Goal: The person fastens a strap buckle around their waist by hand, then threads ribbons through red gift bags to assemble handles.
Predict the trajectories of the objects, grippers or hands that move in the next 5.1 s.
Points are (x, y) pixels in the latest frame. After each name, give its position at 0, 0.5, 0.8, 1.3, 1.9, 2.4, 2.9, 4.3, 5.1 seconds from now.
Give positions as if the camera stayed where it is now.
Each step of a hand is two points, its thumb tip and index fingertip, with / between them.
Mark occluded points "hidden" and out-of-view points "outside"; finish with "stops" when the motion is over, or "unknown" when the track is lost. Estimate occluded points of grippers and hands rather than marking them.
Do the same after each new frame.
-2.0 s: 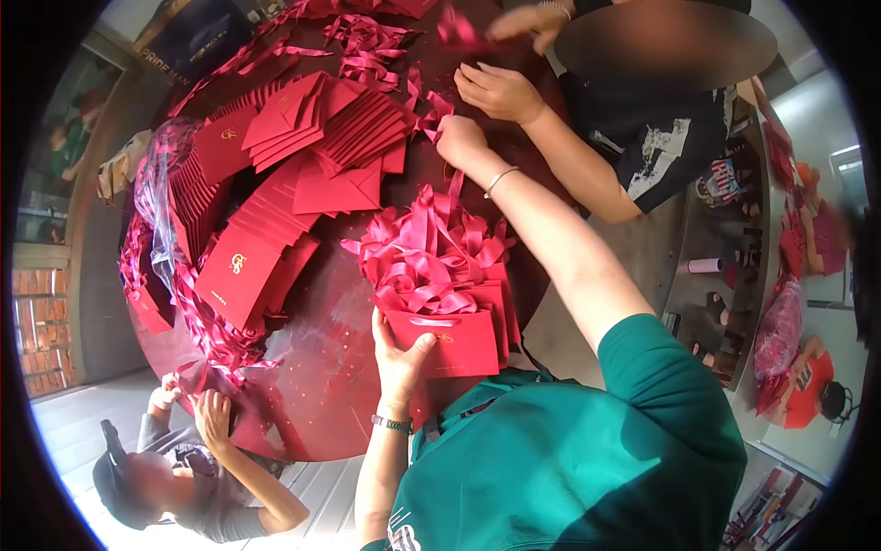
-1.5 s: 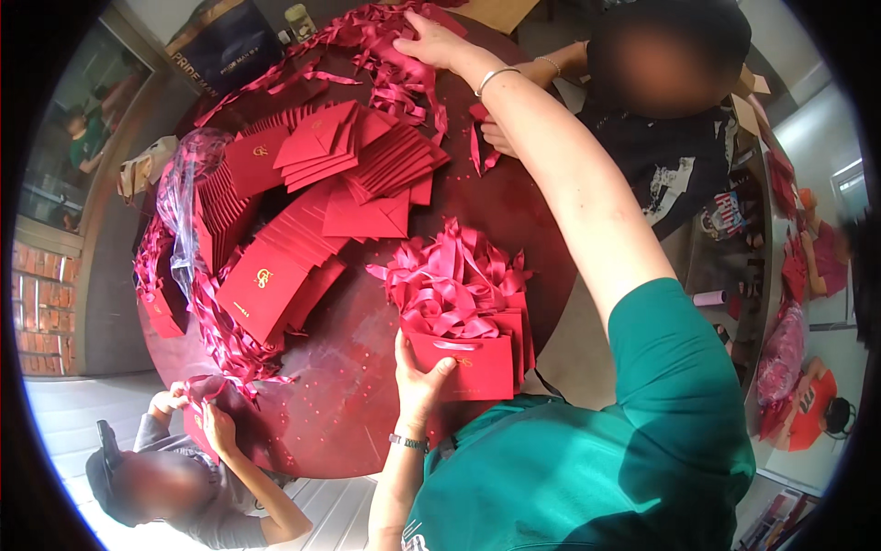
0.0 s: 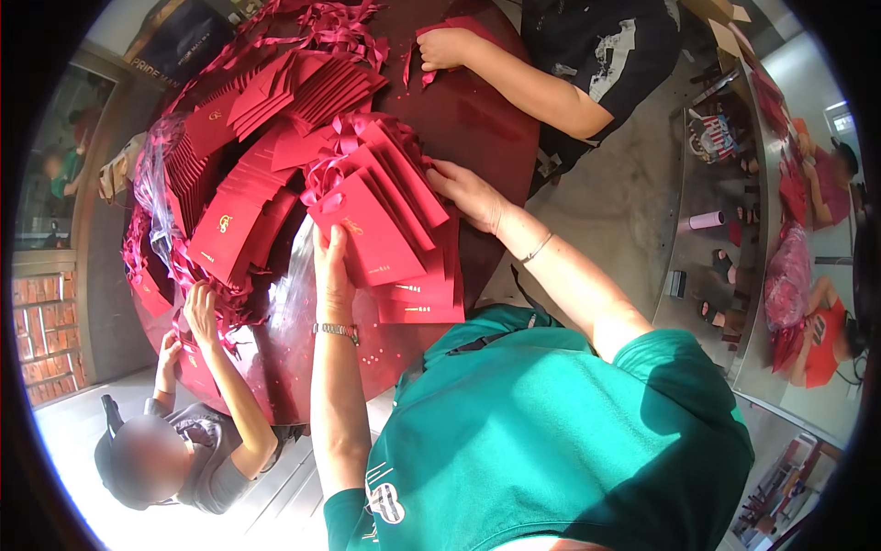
stack of red gift bags with ribbon handles: (379, 214) (378, 220) (397, 273) (421, 179) (433, 183) (430, 177) (416, 154) (368, 230) (368, 230)
red gift bag with gold logo: hidden hidden hidden hidden hidden hidden hidden (288, 337) (303, 363)
left hand: (333, 224)/(332, 206) (333, 199)/(338, 193) (358, 267)/(357, 249) (398, 173)/(379, 169) (401, 289)/(361, 263) (367, 334)/(348, 310) (363, 329)/(349, 308) (291, 370)/(286, 360) (303, 377)/(280, 366)
right hand: (425, 174)/(413, 172) (396, 148)/(394, 137) (426, 247)/(442, 198) (462, 128)/(441, 136) (457, 228)/(475, 183) (435, 224)/(438, 184) (430, 194)/(433, 158) (314, 324)/(307, 301) (319, 376)/(311, 362)

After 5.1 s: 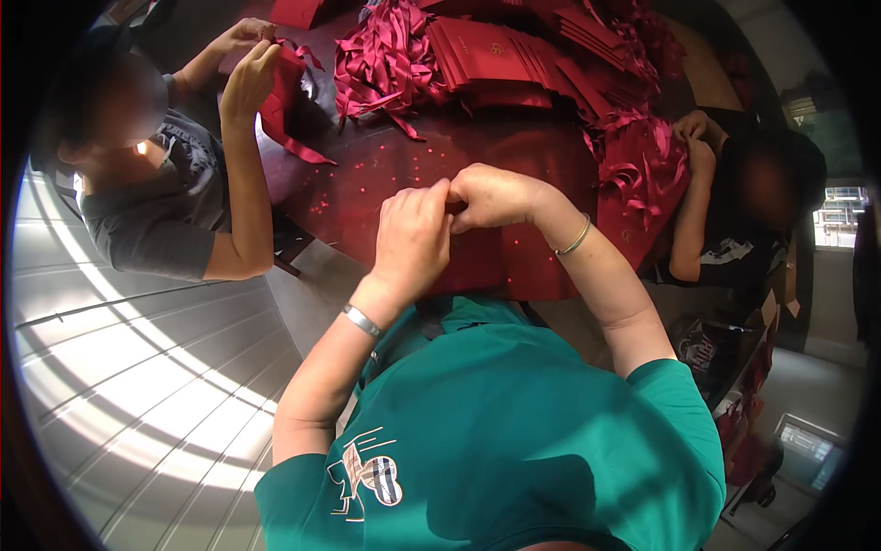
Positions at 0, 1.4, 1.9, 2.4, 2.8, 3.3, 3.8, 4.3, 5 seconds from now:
red gift bag with gold logo: (454, 207) (442, 240) stops
pink satin ribbon: hidden hidden (447, 241) (449, 241) (450, 243) (448, 242) (456, 213) (465, 223) (432, 185)
left hand: (445, 218)/(447, 186) (431, 203)/(436, 200) (438, 204)/(440, 198) (439, 203)/(437, 195) (438, 204)/(437, 195) (437, 207)/(438, 197) (439, 204)/(444, 204) (432, 192)/(433, 189) (380, 157)/(380, 155)
right hand: (448, 232)/(442, 213) (478, 201)/(482, 195) (455, 205)/(462, 205) (458, 204)/(463, 205) (459, 204)/(464, 204) (456, 203)/(461, 205) (452, 217)/(462, 213) (463, 202)/(461, 196) (468, 202)/(467, 197)

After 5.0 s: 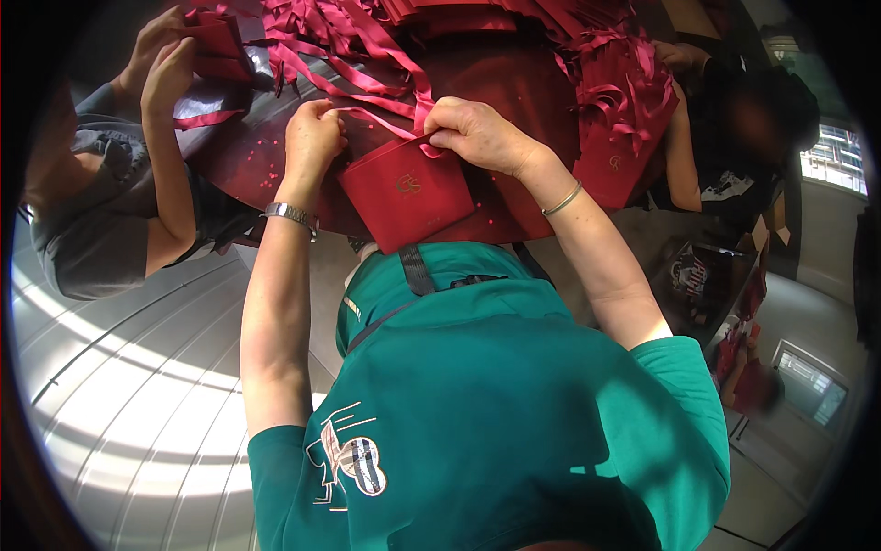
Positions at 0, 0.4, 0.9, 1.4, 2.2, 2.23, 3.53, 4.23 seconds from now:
pink satin ribbon: (392, 129) (407, 141) (424, 143) (424, 150) (412, 158) (413, 157) (405, 144) (408, 147)
left hand: (329, 109)/(331, 107) (364, 175)/(359, 160) (357, 169)/(351, 169) (351, 168)/(350, 166) (355, 182)/(358, 165) (356, 182)/(357, 165) (350, 188)/(344, 176) (352, 192)/(347, 180)
right hand: (434, 141)/(432, 135) (462, 166)/(450, 128) (490, 181)/(487, 183) (491, 207)/(470, 174) (428, 202)/(415, 190) (419, 202)/(407, 196) (367, 185)/(382, 187) (366, 190)/(380, 188)

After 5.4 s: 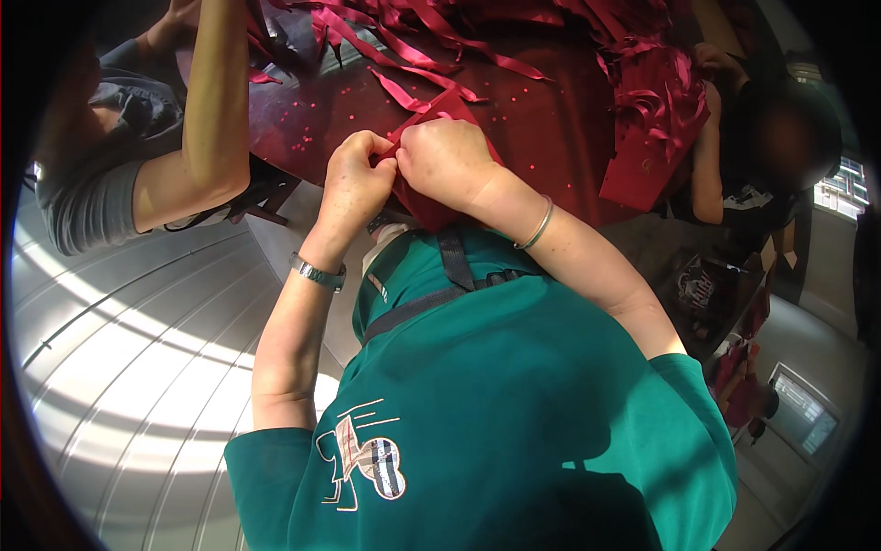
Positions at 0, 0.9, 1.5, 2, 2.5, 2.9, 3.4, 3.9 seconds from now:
red gift bag with gold logo: (438, 165) (436, 174) (453, 163) (449, 171) (409, 164) (409, 168) (430, 173) (570, 159)
pink satin ribbon: (438, 116) (413, 107) (434, 117) (433, 129) (374, 120) (337, 106) (355, 110) (603, 67)
pink satin ribbon: (427, 74) (427, 74) (427, 74) (427, 74) (427, 74) (427, 74) (462, 99) (618, 141)
left hand: (387, 161)/(385, 153) (404, 149)/(403, 148) (351, 92)/(336, 71) (410, 137)/(403, 131) (358, 139)/(346, 143) (392, 105)/(385, 89) (427, 109)/(426, 94) (493, 123)/(510, 124)
right hand: (404, 157)/(419, 158) (416, 159)/(424, 144) (455, 108)/(441, 99) (471, 129)/(475, 108) (472, 112)/(456, 105) (472, 143)/(487, 137) (526, 119)/(525, 126) (692, 134)/(678, 129)

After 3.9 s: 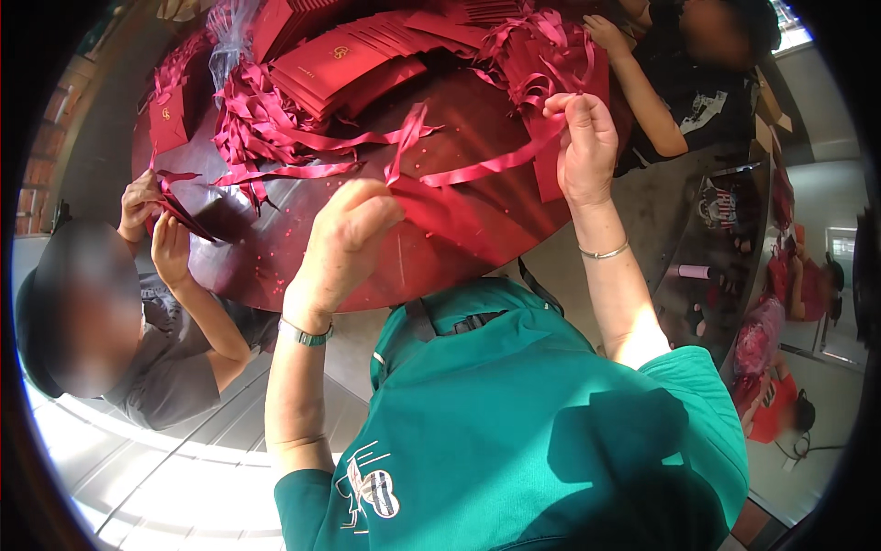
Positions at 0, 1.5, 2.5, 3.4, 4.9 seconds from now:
red gift bag with gold logo: (447, 220) (406, 201) (406, 201) (413, 219) (411, 242)
pink satin ribbon: (407, 138) (395, 121) (395, 121) (384, 149) (378, 181)
pink satin ribbon: (496, 165) (471, 164) (471, 164) (428, 133) (454, 169)
left hand: (383, 221)/(391, 217) (152, 401)/(154, 396) (206, 159)/(200, 160) (380, 192)/(376, 182) (381, 215)/(383, 203)

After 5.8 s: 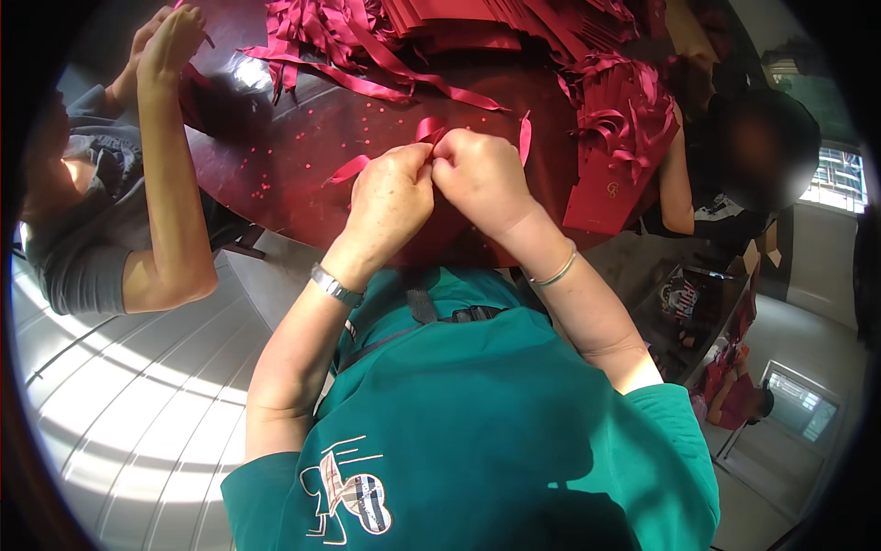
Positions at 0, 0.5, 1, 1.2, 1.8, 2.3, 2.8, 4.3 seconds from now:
red gift bag with gold logo: (434, 220) (426, 212) (424, 206) (426, 205) (435, 203) (417, 200) (411, 204) (411, 196)
pink satin ribbon: (355, 168) (360, 174) (366, 179) (365, 178) (400, 142) (371, 151) (355, 162) (345, 164)
pink satin ribbon: (524, 141) (527, 141) (401, 138) (415, 145) (475, 161) (482, 174) (416, 155) (409, 152)
left hand: (423, 162)/(428, 149) (417, 159)/(415, 156) (343, 115)/(342, 110) (349, 122)/(346, 111) (380, 195)/(385, 167) (361, 197)/(355, 177) (358, 209)/(358, 199) (356, 207)/(363, 201)
right hand: (444, 158)/(444, 149) (434, 167)/(435, 151) (446, 144)/(450, 146) (446, 142)/(448, 144) (540, 157)/(541, 142) (540, 215)/(532, 182) (399, 207)/(394, 200) (382, 196)/(379, 190)

